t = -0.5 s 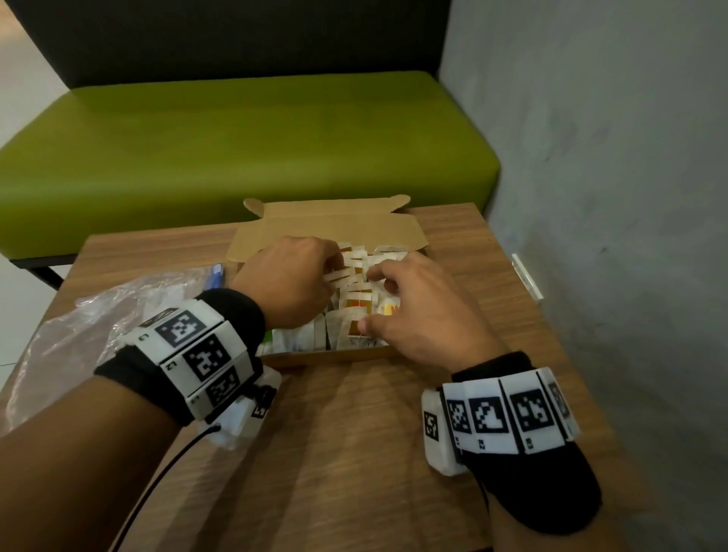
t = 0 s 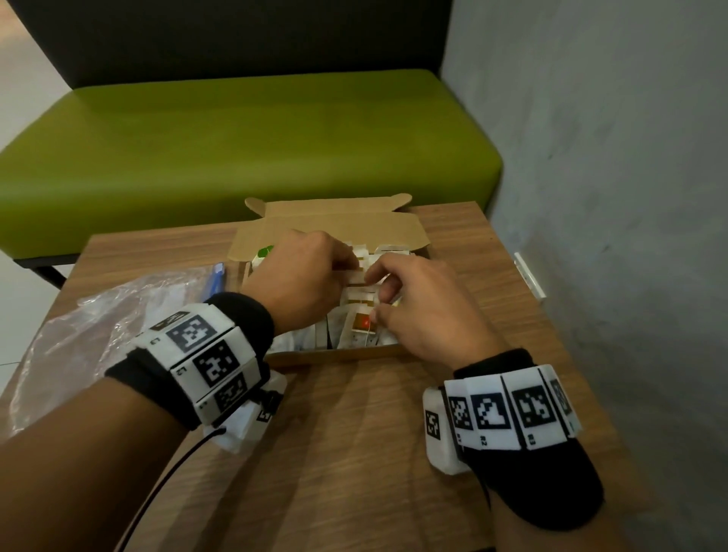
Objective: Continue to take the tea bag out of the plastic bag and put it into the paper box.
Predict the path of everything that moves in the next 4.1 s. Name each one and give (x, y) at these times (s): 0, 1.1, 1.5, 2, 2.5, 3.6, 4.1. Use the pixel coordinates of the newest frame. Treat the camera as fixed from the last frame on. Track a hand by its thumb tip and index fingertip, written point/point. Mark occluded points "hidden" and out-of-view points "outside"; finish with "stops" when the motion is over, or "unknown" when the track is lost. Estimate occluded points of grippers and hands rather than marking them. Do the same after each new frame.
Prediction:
left hand: (346, 265)/(361, 261) (377, 310)/(368, 292) (362, 298)/(366, 293) (375, 300)/(376, 263) (362, 262)/(366, 229) (308, 288)/(332, 262) (272, 294)/(278, 297)
right hand: (372, 305)/(363, 274) (395, 316)/(395, 277) (413, 309)/(395, 306) (393, 309)/(382, 258) (400, 280)/(392, 265) (323, 319)/(318, 279) (302, 320)/(323, 305)

